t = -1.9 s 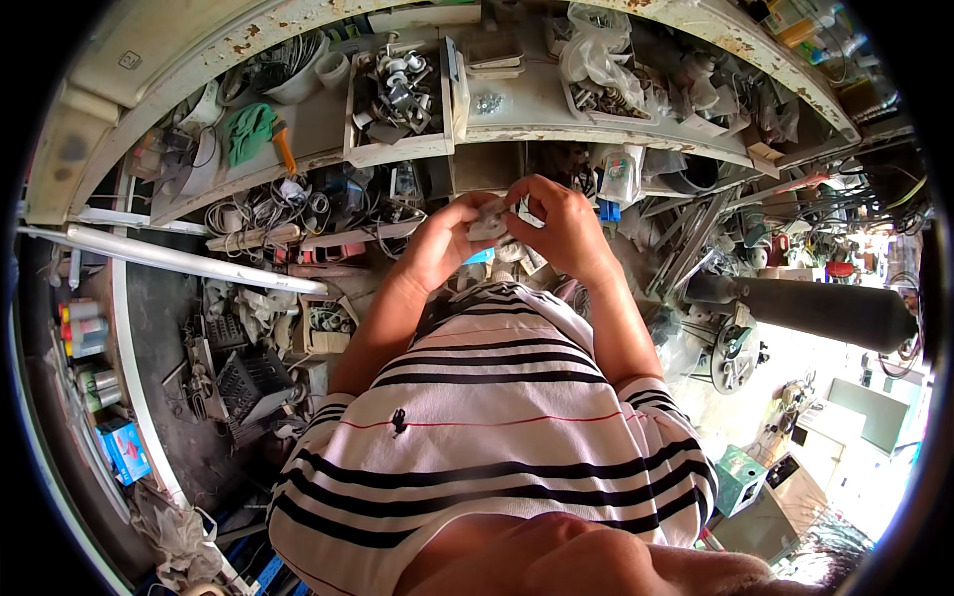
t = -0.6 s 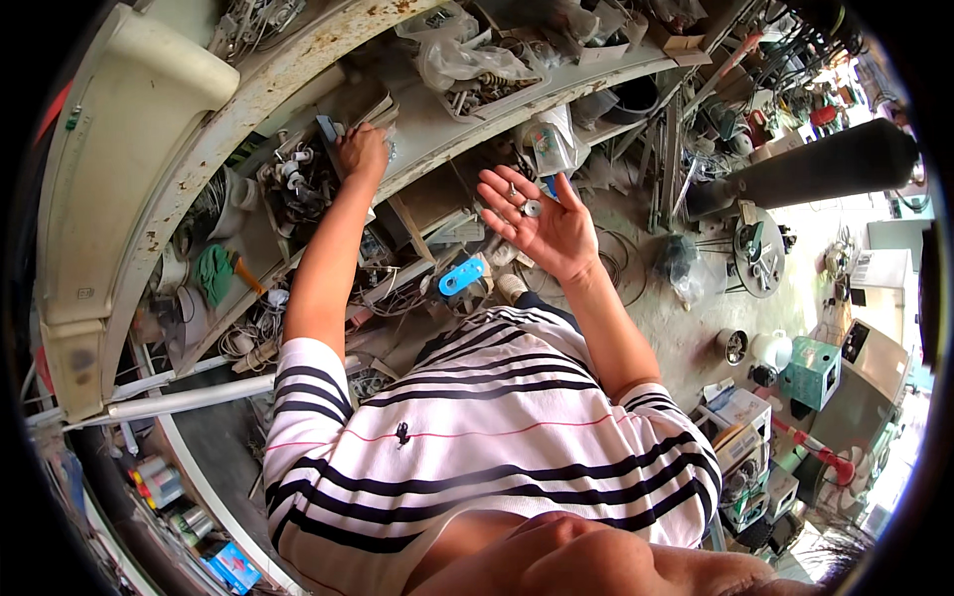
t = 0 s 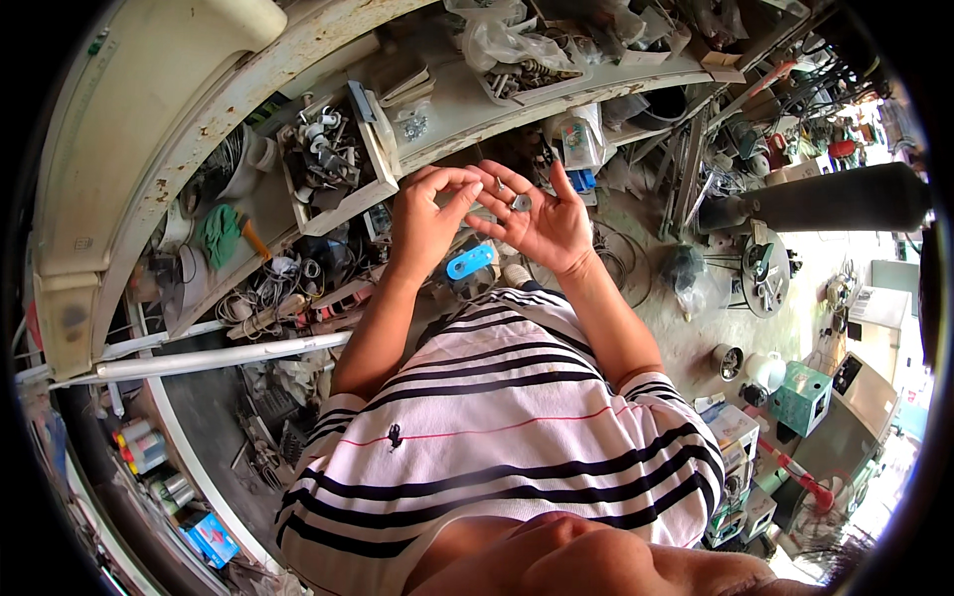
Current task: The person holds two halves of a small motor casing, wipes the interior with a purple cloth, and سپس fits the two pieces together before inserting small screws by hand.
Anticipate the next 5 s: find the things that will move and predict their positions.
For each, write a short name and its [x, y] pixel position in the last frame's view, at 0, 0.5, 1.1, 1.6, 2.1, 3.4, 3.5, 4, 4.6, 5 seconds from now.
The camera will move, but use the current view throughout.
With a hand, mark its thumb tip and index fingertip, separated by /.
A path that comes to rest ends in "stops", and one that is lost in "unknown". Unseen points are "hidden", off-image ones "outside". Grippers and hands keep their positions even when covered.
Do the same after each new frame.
round metal washer: [520, 203] [504, 210] hidden hidden hidden hidden hidden hidden [867, 326] hidden
small metal screw: [499, 185] [481, 191] [528, 205] [561, 208] hidden hidden hidden hidden hidden hidden
left hand: [475, 186]/[473, 181] [497, 221]/[485, 214] [420, 142]/[413, 138] [410, 119]/[407, 111] [469, 167]/[463, 156] [745, 416]/[748, 419] [752, 406]/[753, 406] [827, 366]/[820, 372] [870, 313]/[867, 325] [881, 301]/[880, 302]
right hand: [559, 157]/[485, 163] [540, 163]/[466, 171] [552, 169]/[503, 172] [595, 181]/[550, 172] [583, 196]/[567, 183] [765, 431]/[768, 429] [773, 437]/[774, 433] [754, 439]/[746, 436] [756, 452]/[754, 447] [869, 309]/[866, 307]

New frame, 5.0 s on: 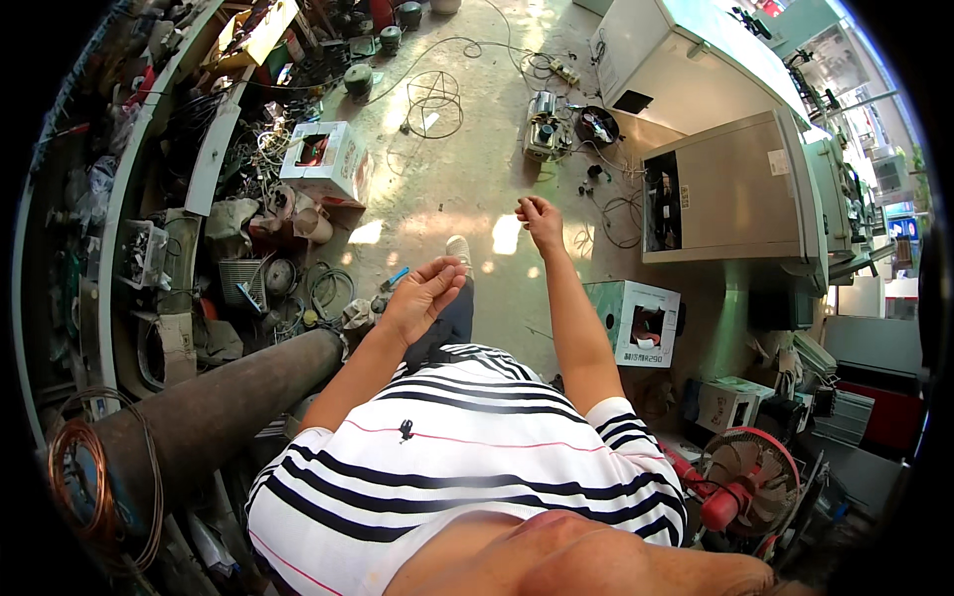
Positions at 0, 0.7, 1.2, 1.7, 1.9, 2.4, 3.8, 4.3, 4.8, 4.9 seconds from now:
left hand: [446, 268]/[455, 260] [491, 14]/[499, 16] outside outside outside outside outside outside outside outside
right hand: [522, 198]/[518, 200] [614, 242]/[606, 241] outside [595, 42]/[588, 43] [592, 37]/[587, 37] outside outside outside outside outside

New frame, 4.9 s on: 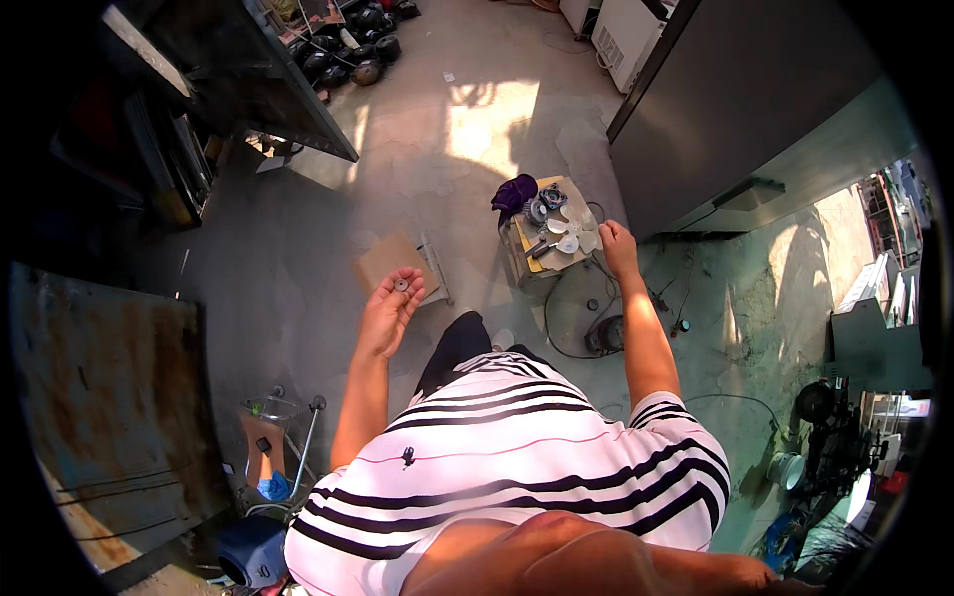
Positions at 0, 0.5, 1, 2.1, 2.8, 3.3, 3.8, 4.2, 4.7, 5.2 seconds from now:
round metal washer: [401, 285] hidden hidden hidden hidden hidden hidden hidden [521, 241] [526, 241]
left hand: [403, 283]/[410, 270] [518, 204]/[511, 210] [426, 185]/[427, 189] [449, 199]/[452, 201] [439, 192]/[443, 194] [462, 204]/[465, 204] [477, 231]/[480, 233] [509, 244]/[510, 248] [523, 245]/[527, 252] [525, 243]/[529, 250]
right hand: [604, 225]/[603, 236] [571, 284]/[567, 288] [470, 287]/[467, 294] [474, 290]/[479, 290] [483, 314]/[486, 310] [495, 281]/[498, 283] [539, 293]/[544, 289] [581, 257]/[585, 257] [554, 263]/[557, 265] [556, 264]/[559, 265]

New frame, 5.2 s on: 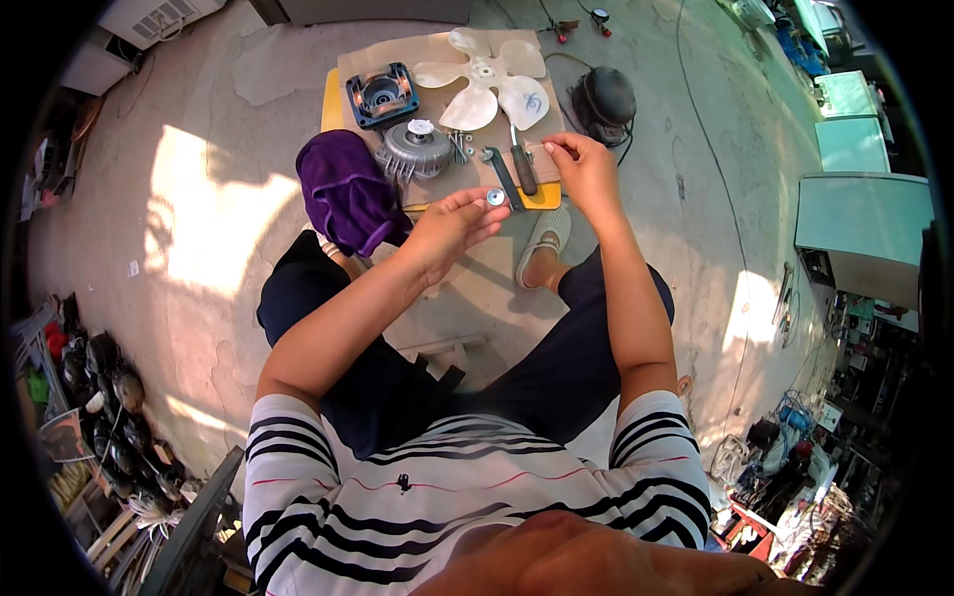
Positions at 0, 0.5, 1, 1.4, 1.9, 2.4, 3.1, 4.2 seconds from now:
round metal washer: [495, 197] [497, 197] [549, 153] [540, 155] [540, 155] [540, 155] [540, 155] hidden
left hand: [483, 198]/[498, 194] [489, 201]/[496, 195] [509, 224]/[505, 235] [520, 248]/[511, 251] [515, 258]/[505, 253] [449, 176]/[394, 125] [447, 173]/[407, 126] [441, 144]/[418, 129]
right hand: [547, 145]/[547, 141] [503, 201]/[501, 187] [555, 152]/[558, 148] [576, 127]/[577, 122] [539, 157]/[534, 144] [539, 133]/[538, 122] [437, 120]/[435, 111] [446, 130]/[442, 122]

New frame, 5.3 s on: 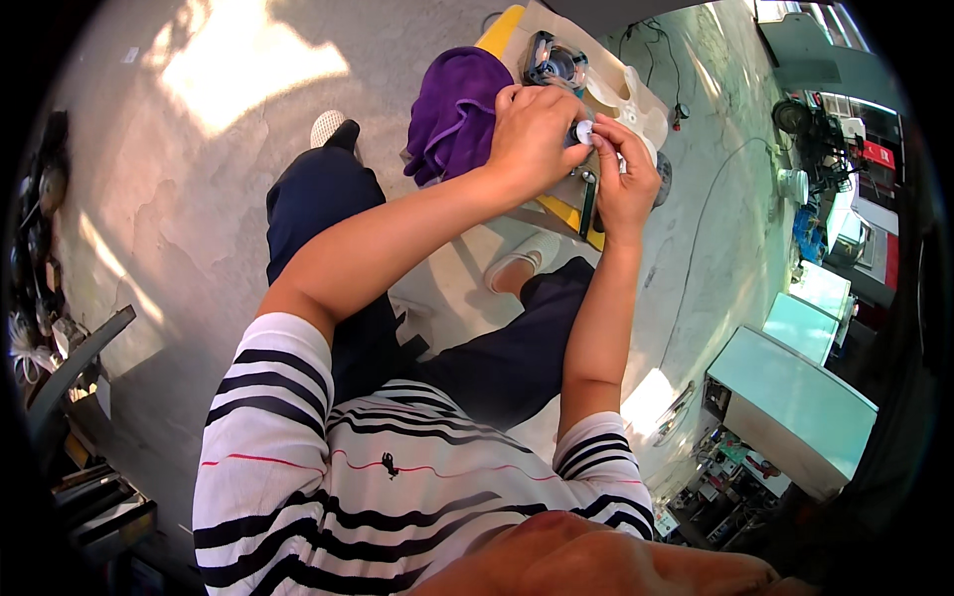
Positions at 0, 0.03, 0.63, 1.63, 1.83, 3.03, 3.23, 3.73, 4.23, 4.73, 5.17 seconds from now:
grey motor casing half with rotor: [578, 134] [579, 135] [584, 133] [588, 135] [589, 135] [586, 137] [584, 136] [567, 133] [557, 137] [620, 134] [659, 154]
left hand: [582, 144]/[578, 118] [582, 144]/[579, 117] [584, 143]/[582, 118] [588, 144]/[584, 120] [588, 143]/[584, 122] [587, 144]/[584, 120] [585, 146]/[584, 122] [572, 146]/[572, 119] [563, 150]/[572, 123] [561, 18]/[538, 4] [547, 92]/[519, 15]
right hand: [599, 136]/[598, 125] [599, 136]/[599, 125] [602, 137]/[603, 127] [598, 138]/[606, 124] [596, 137]/[605, 127] [602, 135]/[607, 126] [629, 131]/[623, 140] [588, 153]/[617, 109] [555, 168]/[590, 97] [616, 155]/[640, 117] [715, 176]/[659, 138]

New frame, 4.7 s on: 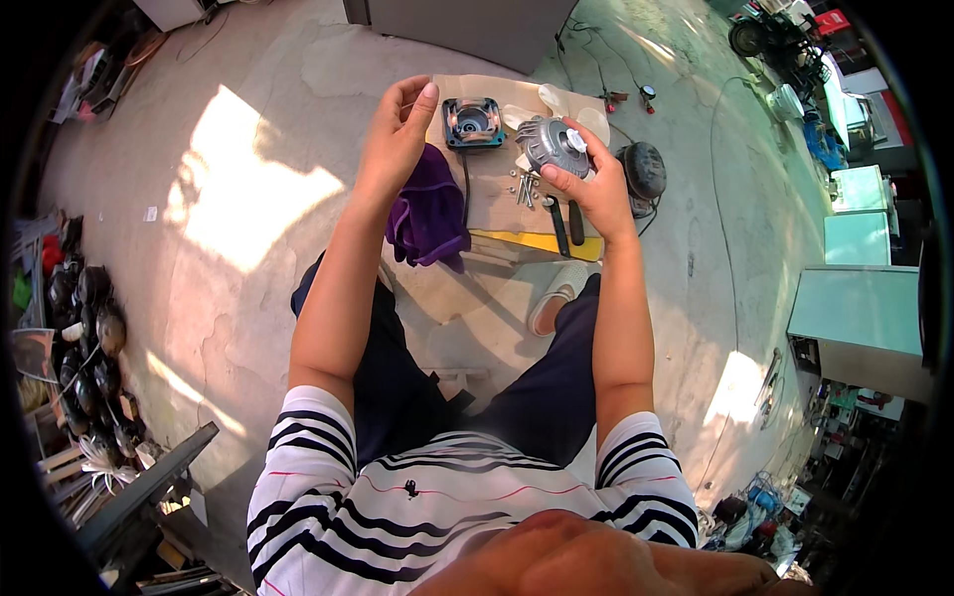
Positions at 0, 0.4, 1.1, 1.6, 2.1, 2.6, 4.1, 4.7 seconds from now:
grey motor casing half with rotor: [555, 149] [601, 148] [613, 156] [606, 159] [592, 157] [569, 157] [516, 121] [341, 130]
left hand: [439, 87]/[429, 80] [479, 145]/[432, 91] [475, 152]/[432, 95] [471, 151]/[433, 96] [497, 128]/[485, 122] [566, 193]/[545, 136] [520, 153]/[493, 104] [342, 132]/[328, 109]
right hand: [543, 171]/[562, 125] [648, 138]/[588, 134] [658, 152]/[585, 138] [655, 152]/[582, 145] [641, 148]/[579, 143] [618, 146]/[559, 140] [581, 150]/[537, 155] [454, 206]/[451, 200]

